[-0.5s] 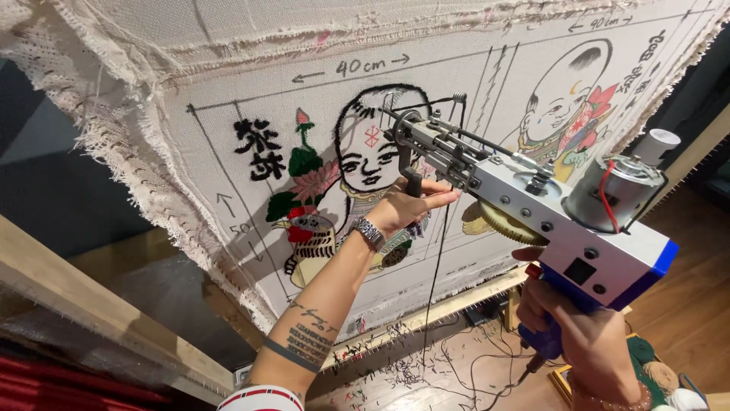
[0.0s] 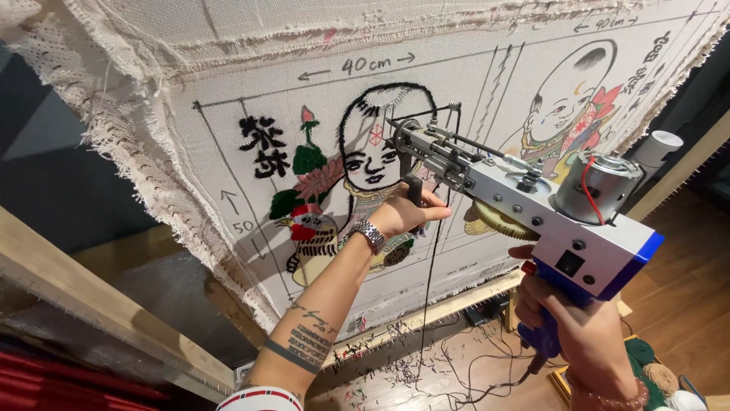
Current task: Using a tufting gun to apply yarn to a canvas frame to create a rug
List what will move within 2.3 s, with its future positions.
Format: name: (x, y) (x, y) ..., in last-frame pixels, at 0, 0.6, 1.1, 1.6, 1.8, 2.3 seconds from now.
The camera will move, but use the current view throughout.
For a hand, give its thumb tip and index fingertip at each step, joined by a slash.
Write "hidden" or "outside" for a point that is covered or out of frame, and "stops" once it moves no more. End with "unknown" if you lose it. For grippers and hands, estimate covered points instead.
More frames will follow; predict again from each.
silver and blue tufting gun: (536, 213) (520, 202) (526, 205) (499, 191) (478, 177) (468, 167)
left hand: (450, 213)/(446, 211) (446, 205)/(444, 195) (447, 205)/(447, 193) (442, 187)/(443, 180) (429, 170)/(427, 167) (423, 155)/(414, 151)
right hand: (526, 275)/(513, 254) (509, 261)/(499, 241) (515, 261)/(500, 244) (494, 248)/(487, 230) (472, 230)/(469, 217) (458, 214)/(456, 207)

